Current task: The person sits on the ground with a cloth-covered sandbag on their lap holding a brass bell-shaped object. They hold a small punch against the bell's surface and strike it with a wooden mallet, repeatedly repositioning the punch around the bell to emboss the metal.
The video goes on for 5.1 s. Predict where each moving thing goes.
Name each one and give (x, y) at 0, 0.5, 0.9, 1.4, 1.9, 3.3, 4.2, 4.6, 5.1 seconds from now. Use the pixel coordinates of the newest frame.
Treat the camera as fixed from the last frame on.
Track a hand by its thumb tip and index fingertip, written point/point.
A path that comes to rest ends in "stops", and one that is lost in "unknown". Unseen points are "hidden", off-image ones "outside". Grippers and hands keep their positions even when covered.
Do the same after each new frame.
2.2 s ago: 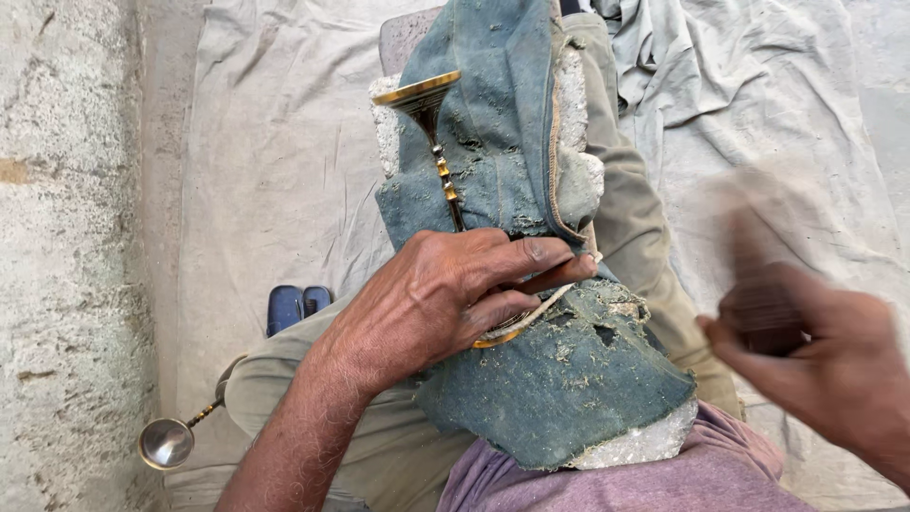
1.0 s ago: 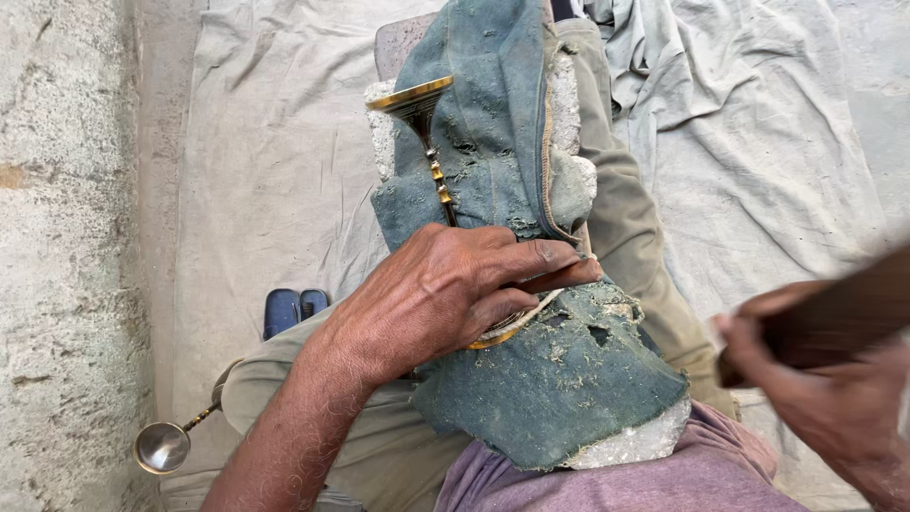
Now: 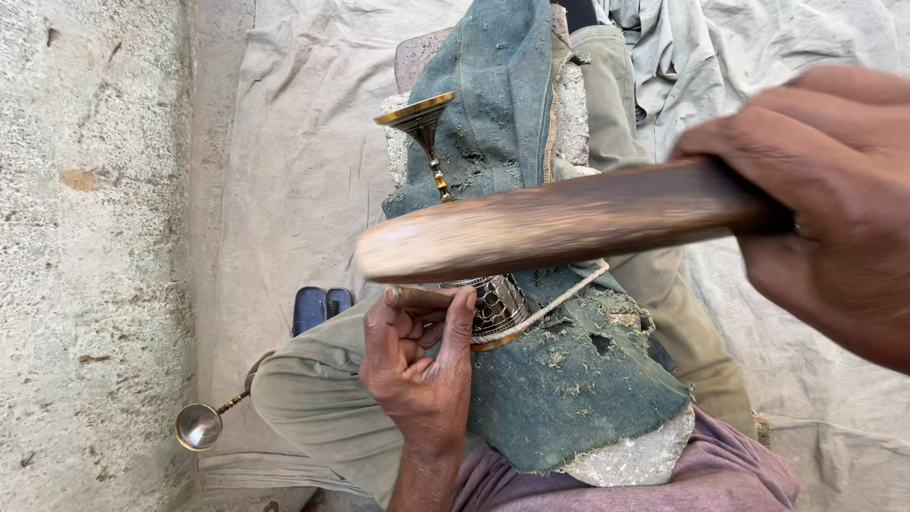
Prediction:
wooden mallet stick: (668, 203) (624, 207) (597, 198) (606, 185) (536, 190) (487, 98) (541, 197) (632, 160) (728, 189)
small metal punch: (429, 299) (432, 294) (437, 293) (433, 290) (434, 285) (437, 282) (434, 286) (437, 278) (520, 263)
left hand: (464, 298)/(423, 280) (467, 295)/(421, 270) (469, 291)/(426, 271) (464, 288)/(432, 273) (467, 286)/(425, 257) (465, 287)/(419, 254) (466, 286)/(441, 279) (464, 282)/(428, 259) (523, 294)/(526, 226)
right hand: (748, 210)/(694, 156) (644, 179)/(629, 128) (676, 195)/(617, 140) (596, 178)/(593, 149) (616, 181)/(591, 149) (610, 164)/(589, 97) (645, 190)/(609, 145) (709, 176)/(713, 141) (708, 298)/(746, 207)

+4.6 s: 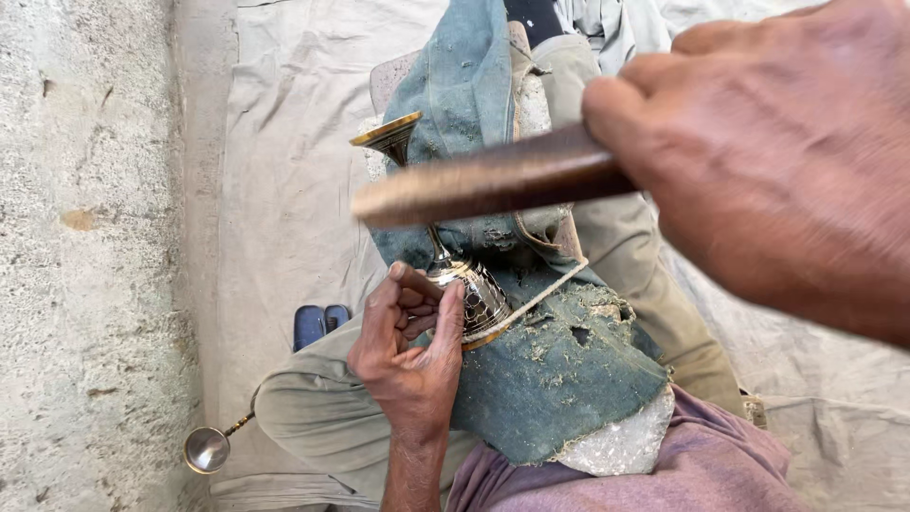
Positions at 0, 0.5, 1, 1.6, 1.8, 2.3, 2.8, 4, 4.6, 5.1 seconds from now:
wooden mallet stick: (597, 159) (692, 179) (658, 230) (632, 246) (624, 242) (647, 214) (670, 196) (729, 152) (736, 147) (658, 162)
small metal punch: (425, 286) (501, 265) (506, 256) (509, 255) (504, 251) (495, 251) (493, 249) (488, 249) stops
left hand: (451, 287)/(415, 268) (507, 294)/(504, 229) (505, 296)/(518, 226) (505, 292)/(513, 227) (503, 285)/(510, 216) (500, 284)/(503, 222) (499, 280)/(494, 217) (494, 282)/(483, 215) stops
right hand: (669, 169)/(669, 137) (683, 284)/(711, 195) (667, 300)/(669, 272) (686, 294)/(669, 255) (687, 293)/(667, 264) (675, 279)/(671, 247) (668, 276)/(672, 250) (672, 240)/(672, 191) (699, 227)/(680, 180) (679, 225)/(677, 167)

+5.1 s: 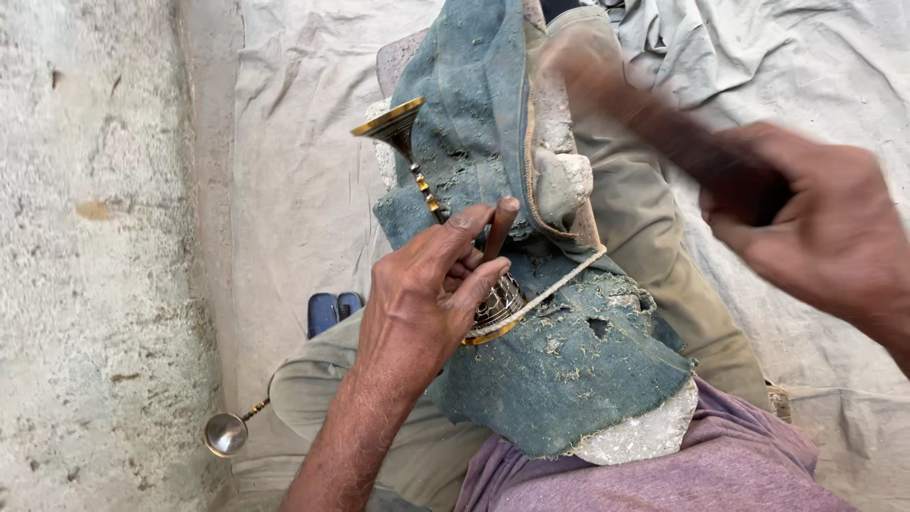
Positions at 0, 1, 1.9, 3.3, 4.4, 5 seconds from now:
wooden mallet stick: (682, 142) (685, 172) (678, 203) (677, 197) (742, 146) (644, 234)
small metal punch: (495, 239) (506, 234) (512, 234) (501, 252) (454, 262) (439, 292)
left hand: (506, 271)/(491, 203) (512, 269)/(506, 206) (517, 271)/(514, 204) (509, 287)/(498, 221) (482, 280)/(458, 228) (465, 292)/(427, 277)
right hand: (704, 210)/(702, 147) (723, 239)/(719, 188) (719, 259)/(712, 218) (712, 253)/(706, 209) (704, 248)/(713, 205) (697, 245)/(665, 179)

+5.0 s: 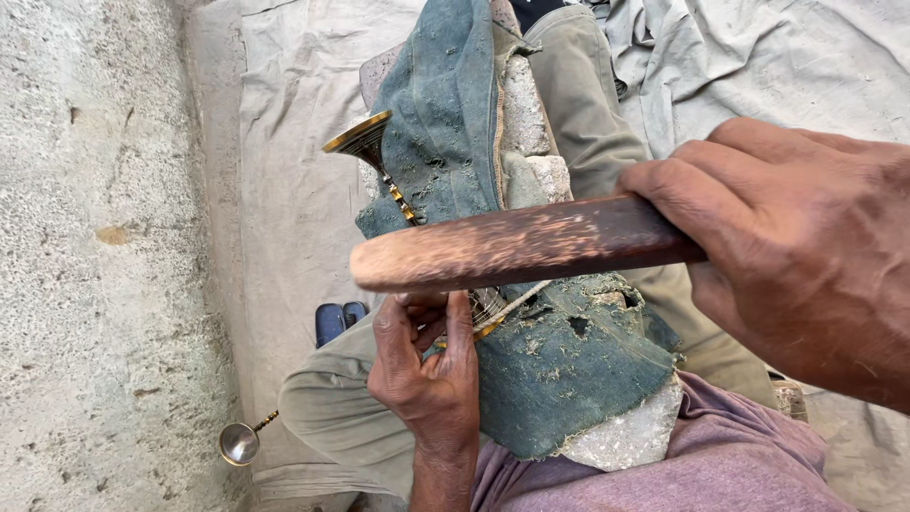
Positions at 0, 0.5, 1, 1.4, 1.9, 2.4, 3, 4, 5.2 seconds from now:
wooden mallet stick: (626, 230) (640, 227) (648, 212) (627, 196) (650, 191) (621, 186) (663, 184) (601, 165) (463, 225)
small metal punch: (431, 297) (421, 292) (424, 285) (423, 277) (428, 278) (433, 274) (444, 271) (448, 267) (426, 295)
left hand: (457, 296)/(418, 283) (449, 288)/(411, 266) (450, 282)/(414, 260) (452, 281)/(412, 252) (458, 283)/(411, 246) (460, 284)/(421, 246) (468, 280)/(432, 242) (474, 280)/(441, 233) (453, 288)/(421, 276)
right hand: (681, 239)/(642, 175) (660, 234)/(629, 172) (662, 218)/(650, 186) (647, 193)/(634, 162) (660, 206)/(637, 175) (680, 193)/(632, 161) (686, 179)/(668, 172) (643, 210)/(638, 147) (545, 190)/(519, 151)

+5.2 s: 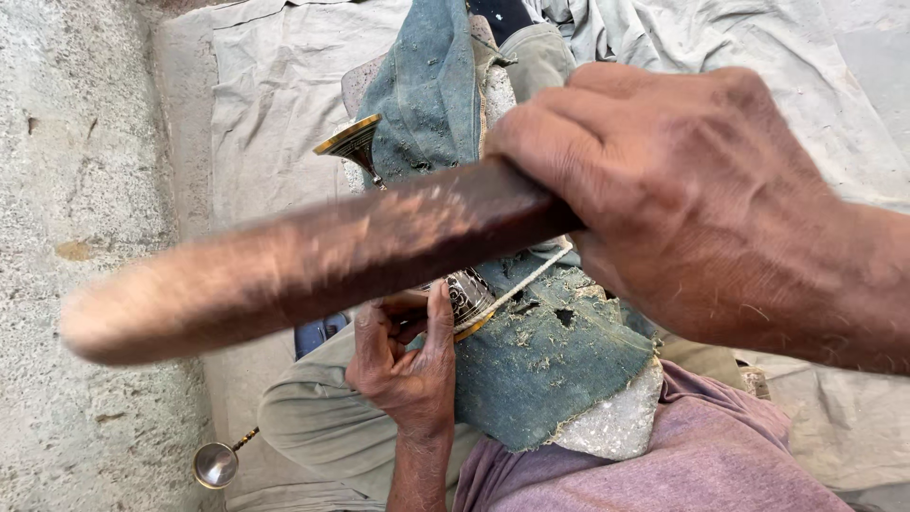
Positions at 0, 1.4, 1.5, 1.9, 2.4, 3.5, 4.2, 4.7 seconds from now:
wooden mallet stick: (455, 220) (587, 272) stops
small metal punch: (412, 299) (430, 295) (429, 314) (430, 329) (416, 318) (361, 377) (378, 307) (389, 136)
engraved brass bell-shaped goblet: (452, 282) (431, 240) stops
left hand: (439, 291)/(406, 280) (483, 296)/(422, 282) (464, 296)/(421, 283) (483, 339)/(426, 298) (494, 334)/(424, 291) (360, 397)/(362, 366) (381, 300)/(382, 292) (414, 121)/(386, 83)
right hand: (532, 184)/(508, 147) (517, 323)/(498, 278) (520, 313)/(503, 269) (504, 345)/(497, 259) (502, 360)/(497, 263) (655, 290)/(634, 245) (661, 469)/(632, 453) (551, 350)/(529, 304)

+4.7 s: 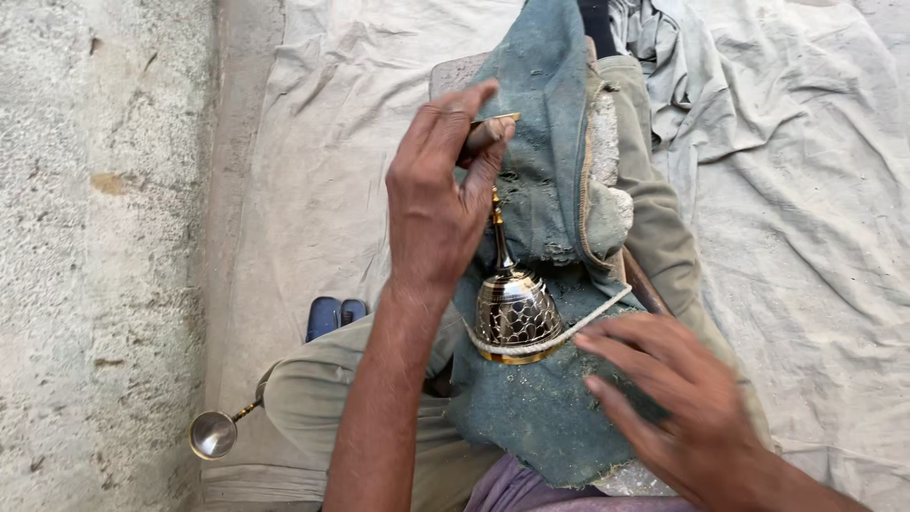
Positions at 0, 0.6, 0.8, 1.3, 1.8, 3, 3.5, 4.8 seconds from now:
wooden mallet stick: (650, 299) (650, 299) (650, 299) (680, 334) (858, 277) (735, 242) (763, 218) (773, 243)
small metal punch: (481, 137) (510, 150) (473, 156) (470, 273) (524, 284) (572, 287) (555, 276) (565, 287)
left hand: (510, 128)/(492, 84) (518, 123)/(505, 108) (462, 191)/(477, 139) (480, 289)/(481, 262) (535, 312)/(526, 263) (563, 316)/(560, 259) (557, 307)/(544, 247) (563, 317)/(571, 259)
right hand: (591, 384)/(582, 334) (555, 399)/(556, 327) (647, 353)/(646, 301) (695, 409)/(687, 324) (766, 371)/(803, 300) (841, 269)/(801, 201) (833, 282)/(802, 210) (812, 284)/(807, 232)

